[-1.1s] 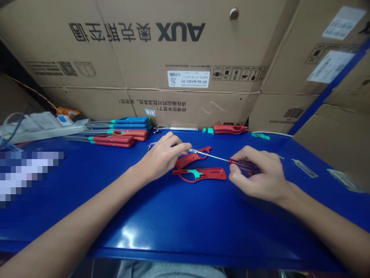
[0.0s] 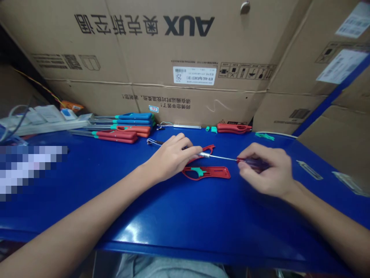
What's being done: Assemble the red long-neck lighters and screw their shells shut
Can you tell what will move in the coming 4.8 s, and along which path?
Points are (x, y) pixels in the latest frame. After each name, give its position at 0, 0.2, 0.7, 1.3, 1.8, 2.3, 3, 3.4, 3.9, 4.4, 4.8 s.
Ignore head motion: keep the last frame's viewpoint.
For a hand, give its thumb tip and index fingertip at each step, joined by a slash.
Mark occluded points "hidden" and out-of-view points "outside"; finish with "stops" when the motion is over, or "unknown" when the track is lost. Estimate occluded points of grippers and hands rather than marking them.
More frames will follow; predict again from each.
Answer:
screwdriver with red and blue handle: (238, 160) (251, 141) (228, 152) (232, 153) stops
metal lighter tube with wires: (185, 151) (183, 146) (164, 118) (185, 131) (188, 137) (188, 136) (190, 141) (193, 142) (196, 144) stops
left hand: (197, 154)/(202, 152) (190, 148)/(197, 146) (166, 107)/(158, 107) (177, 119)/(170, 124) (182, 123)/(176, 128) (182, 121)/(175, 130) (187, 128)/(178, 133) (190, 135)/(184, 127) (193, 141)/(187, 130) (195, 140)/(187, 136) (197, 141)/(187, 137)
right hand: (240, 162)/(243, 167) (254, 140)/(255, 145) (229, 155)/(227, 152) (218, 157)/(226, 140) (224, 156)/(222, 161) (225, 155)/(225, 168) (221, 160)/(225, 173) (221, 161)/(223, 172) (221, 161)/(225, 176) stops

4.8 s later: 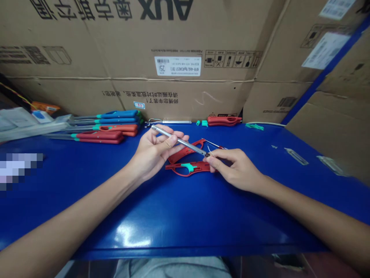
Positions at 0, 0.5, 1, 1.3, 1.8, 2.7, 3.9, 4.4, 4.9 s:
metal lighter tube with wires: (181, 141) (181, 141) (181, 143) (181, 142) (180, 144) (178, 165) (171, 164) (171, 164) (166, 161)
left hand: (181, 137)/(171, 133) (183, 137)/(173, 133) (185, 139)/(173, 135) (183, 138)/(172, 133) (171, 134)/(167, 126) (196, 170)/(197, 173) (195, 171)/(195, 168) (195, 170)/(195, 168) (192, 169)/(190, 165)
right hand: (206, 158)/(212, 173) (206, 159)/(212, 173) (205, 162)/(212, 175) (203, 162)/(210, 175) (205, 158)/(204, 162) (200, 170)/(199, 174) (203, 170)/(199, 171) (203, 169)/(198, 170) (208, 167)/(200, 167)

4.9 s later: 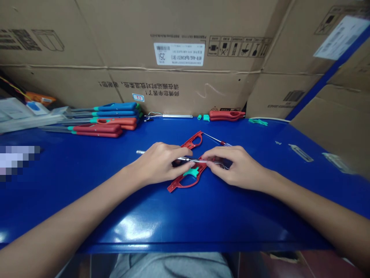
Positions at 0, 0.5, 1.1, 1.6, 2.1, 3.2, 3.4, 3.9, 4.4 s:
metal lighter tube with wires: (165, 156) (164, 155) (166, 158) (170, 160) (171, 161) (173, 162) (173, 162) (173, 162) (175, 159)
left hand: (192, 164)/(191, 160) (191, 162)/(189, 162) (192, 165)/(195, 162) (195, 166)/(194, 163) (198, 166)/(198, 165) stops
right hand: (210, 162)/(202, 163) (211, 161)/(205, 164) (205, 166)/(200, 163) (203, 166)/(199, 165) (202, 167)/(200, 166) (203, 168)/(200, 171) (203, 167)/(200, 172) (201, 169)/(200, 171) (204, 169)/(203, 169)

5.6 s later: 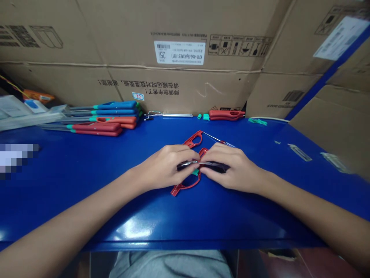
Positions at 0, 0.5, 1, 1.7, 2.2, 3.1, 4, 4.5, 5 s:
metal lighter tube with wires: (177, 164) (165, 163) (158, 168) (151, 172) (152, 174) (144, 181) hidden hidden hidden
red lighter shell half with green trigger: (195, 173) (196, 164) (197, 168) stops
left hand: (198, 165)/(200, 164) (187, 159)/(189, 161) (180, 165)/(183, 167) (176, 164)/(179, 168) (175, 170)/(178, 175) (173, 174)/(177, 177) (192, 174)/(191, 167) (193, 177)/(191, 168) (184, 168)/(186, 171)
right hand: (204, 168)/(200, 167) (208, 167)/(207, 158) (213, 171)/(212, 167) (210, 167)/(210, 168) (209, 170)/(203, 172) (208, 171)/(203, 173) (209, 170)/(205, 174) (207, 171)/(202, 174) (207, 171)/(202, 172)

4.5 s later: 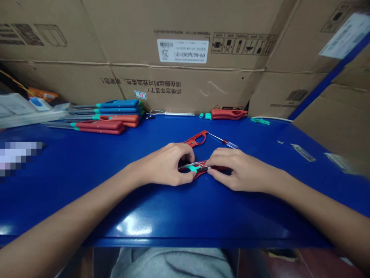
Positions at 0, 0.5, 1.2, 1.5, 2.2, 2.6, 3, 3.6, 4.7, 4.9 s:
left hand: (195, 175)/(193, 166) (187, 167)/(188, 170) (195, 172)/(189, 169) (195, 174)/(190, 169) (194, 174)/(189, 169) (192, 174)/(188, 168) stops

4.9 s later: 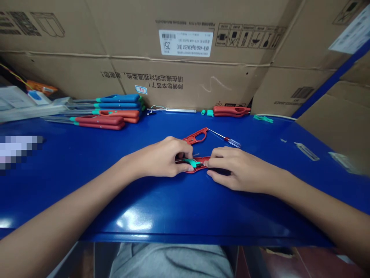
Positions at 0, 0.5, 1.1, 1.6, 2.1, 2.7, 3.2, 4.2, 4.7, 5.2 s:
left hand: (193, 169)/(190, 167) (196, 172)/(196, 171) (181, 174)/(181, 166) (173, 169)/(176, 164) (173, 166)/(175, 168) (172, 163)/(176, 168) (172, 164)/(176, 168) (181, 167)/(186, 163) (190, 168)/(191, 162) (191, 169)/(194, 166)
right hand: (209, 171)/(209, 174) (210, 171)/(217, 180) (206, 176)/(195, 166) (207, 165)/(199, 155) (207, 163)/(199, 160) (207, 164)/(199, 164) (207, 163)/(200, 164) (207, 164)/(198, 162) (207, 163)/(201, 164) (206, 162)/(198, 163)

